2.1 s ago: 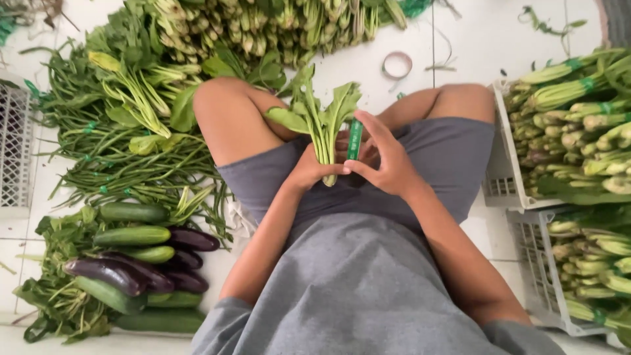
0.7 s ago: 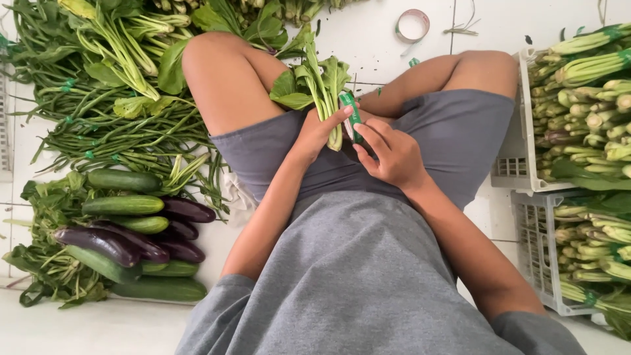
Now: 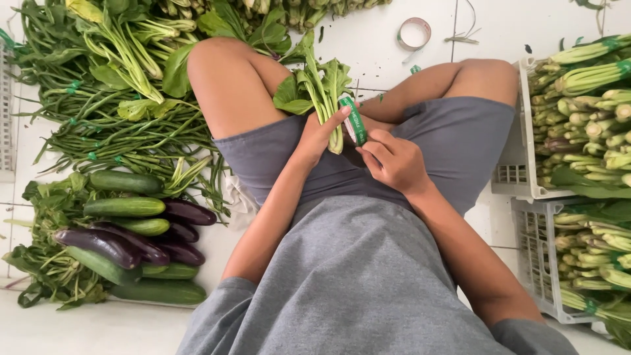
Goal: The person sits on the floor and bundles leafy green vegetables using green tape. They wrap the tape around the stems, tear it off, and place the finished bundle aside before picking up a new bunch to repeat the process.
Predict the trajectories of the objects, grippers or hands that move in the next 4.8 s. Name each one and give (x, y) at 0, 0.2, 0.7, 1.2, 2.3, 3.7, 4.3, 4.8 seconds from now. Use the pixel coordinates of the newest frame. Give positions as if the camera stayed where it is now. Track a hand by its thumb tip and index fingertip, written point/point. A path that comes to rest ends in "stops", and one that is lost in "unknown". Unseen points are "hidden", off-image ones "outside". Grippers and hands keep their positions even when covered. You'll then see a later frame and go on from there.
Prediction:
bunch of leafy greens: (321, 99) (323, 99) (324, 99) (324, 98) (326, 96) (300, 84) (308, 85) (311, 84)
green printed tape roll: (353, 120) (353, 121) (357, 127) (360, 135) (362, 128) (352, 114) stops
left hand: (355, 102)/(345, 117) (342, 99)/(352, 113) (348, 103)/(350, 109) (355, 113)/(351, 118) (354, 116)/(353, 110) (350, 108)/(332, 92) (356, 110)/(348, 99) (354, 109)/(346, 99)
right hand: (362, 144)/(363, 140) (358, 147)/(365, 138) (365, 145)/(367, 136) (360, 145)/(367, 133) (370, 132)/(370, 128) (356, 120)/(362, 115) (355, 118)/(361, 120) (355, 120)/(367, 132)

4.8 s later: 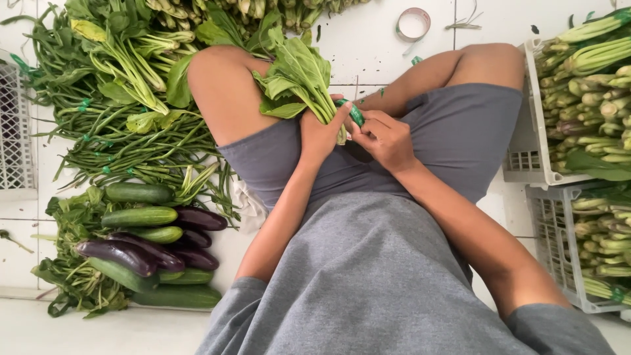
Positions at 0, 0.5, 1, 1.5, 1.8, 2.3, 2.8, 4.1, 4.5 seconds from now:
bunch of leafy greens: (306, 89) (303, 88) (282, 121) (288, 141) (293, 142) (286, 135) (296, 136) stops
green printed tape roll: (352, 115) (351, 117) (348, 169) (356, 208) (360, 208) (357, 208) (361, 216) stops
left hand: (350, 109)/(343, 100) (347, 110)/(341, 98) (342, 158)/(320, 154) (352, 198)/(325, 191) (354, 190)/(332, 187) (345, 179)/(332, 176) (349, 186)/(332, 184) (347, 173)/(332, 174) (357, 183)/(337, 182)
right hand: (352, 121)/(365, 132) (354, 127)/(357, 121) (362, 192)/(370, 184) (356, 259)/(390, 239) (356, 263)/(387, 232) (342, 264)/(390, 218) (344, 259)/(369, 183) (372, 238)/(374, 195) (372, 236)/(382, 205)

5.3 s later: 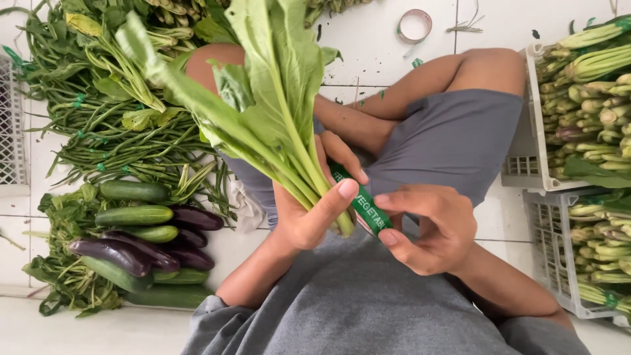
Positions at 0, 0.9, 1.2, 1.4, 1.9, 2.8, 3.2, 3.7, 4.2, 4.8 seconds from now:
bunch of leafy greens: (276, 126) (312, 115) (299, 117) (294, 109) (299, 118) (278, 131) (289, 132) (288, 121) (302, 125) (296, 124)
green printed tape roll: (362, 203) (386, 213) (383, 210) (382, 210) (384, 213) (382, 212) (387, 214) (386, 217) (389, 218) (383, 213)
left hand: (352, 182)/(335, 182) (373, 186)/(374, 173) (359, 179)/(367, 155) (333, 154)/(353, 142) (359, 183)/(340, 177) (379, 198)/(355, 203) (381, 202)/(358, 202) (350, 188)/(337, 184) (368, 200)/(347, 190) (370, 198)/(343, 193)
right hand: (384, 232)/(385, 202) (376, 217)/(391, 199) (381, 228)/(401, 215) (386, 234)/(410, 233) (388, 242)/(421, 236) (376, 235)/(382, 200) (391, 226)/(394, 211) (391, 240)/(418, 232) (390, 235)/(436, 250) (383, 226)/(406, 222)

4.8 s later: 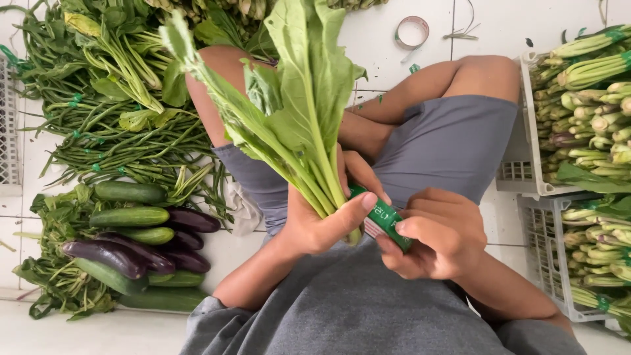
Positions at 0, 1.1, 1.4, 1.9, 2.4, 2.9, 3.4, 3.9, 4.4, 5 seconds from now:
bunch of leafy greens: (300, 128) (298, 115) (298, 115) (309, 120) (296, 116) (298, 114) (310, 116) (321, 113) (319, 110) (314, 105)
green printed tape roll: (382, 217) (363, 197) (368, 197) (368, 203) (367, 191) (361, 194) (361, 194) (359, 185) (354, 175) (357, 153)
left hand: (370, 202)/(344, 196) (352, 157)/(332, 169) (356, 161)/(336, 174) (357, 165)/(336, 173) (351, 155)/(330, 167) (344, 150)/(327, 166) (353, 146)/(343, 162) (357, 140)/(358, 145) (344, 126)/(346, 137) (328, 97)/(352, 117)
right hand: (381, 230)/(404, 226) (390, 205)/(378, 186) (381, 222)/(387, 187) (365, 220)/(382, 199) (362, 210)/(397, 200) (381, 199)/(383, 175) (382, 182)/(382, 186) (382, 178)/(381, 178) (389, 178)/(387, 182) (387, 185)/(393, 191)

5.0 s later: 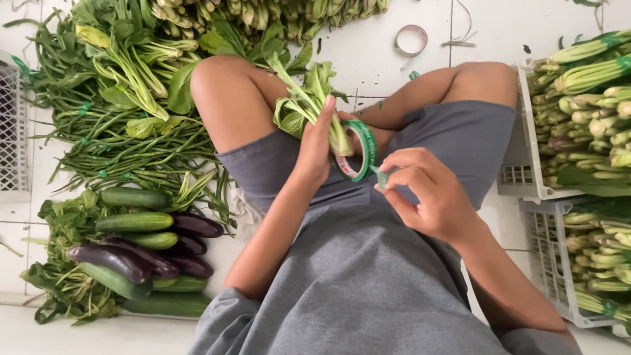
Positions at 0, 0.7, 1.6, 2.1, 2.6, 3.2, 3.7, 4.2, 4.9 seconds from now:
bunch of leafy greens: (314, 106) (301, 80) (310, 109) (311, 111) (322, 110) (322, 111) (322, 110) (321, 113) (315, 108)
left hand: (327, 98)/(350, 118) (362, 115)/(354, 89) (372, 125)/(363, 107) (370, 130)/(364, 114) (376, 129)/(374, 118) (368, 131)/(368, 121) (368, 134)/(371, 124) (369, 136)/(373, 124) (368, 124)/(363, 112)
right hand: (384, 180)/(390, 185) (384, 156)/(391, 158) (371, 138)/(377, 140) (376, 135)/(385, 138) (385, 125)/(394, 128) (380, 122)/(387, 127) (381, 114)/(390, 117) (377, 117)/(391, 108) (366, 140)/(368, 124)

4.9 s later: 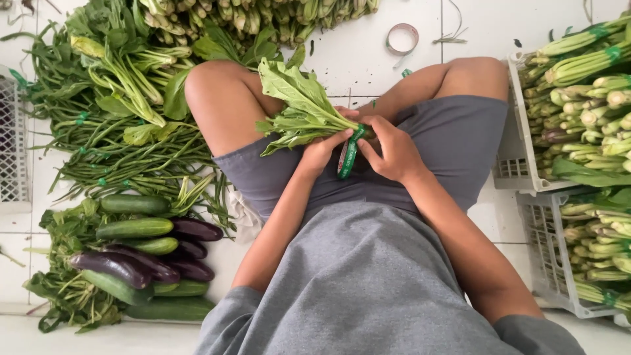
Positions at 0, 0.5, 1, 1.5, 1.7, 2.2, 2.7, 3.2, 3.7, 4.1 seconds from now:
bunch of leafy greens: (308, 112) (317, 111) (337, 95) (349, 88) (348, 90) (344, 97) (343, 95) (331, 96) (327, 106) (333, 105)
green printed tape roll: (347, 158) (347, 159) (354, 146) (355, 138) (355, 136) (353, 131) (366, 122) (380, 112) (361, 120) (370, 117)
left hand: (361, 127)/(355, 115) (357, 131)/(355, 102) (373, 144)/(366, 124) (371, 137)/(365, 121) (372, 136)/(364, 120) (385, 126)/(358, 113) (368, 129)/(356, 132) (362, 118)/(354, 129) (339, 116)/(342, 123) (348, 117)/(346, 120)
right hand: (359, 143)/(360, 128) (353, 137)/(356, 124) (371, 119)/(369, 114) (386, 113)/(375, 113) (391, 113)/(375, 115) (393, 111)/(375, 111) (384, 114)/(370, 117) (365, 121)/(359, 115) (376, 115)/(385, 102) (353, 123)/(378, 107)

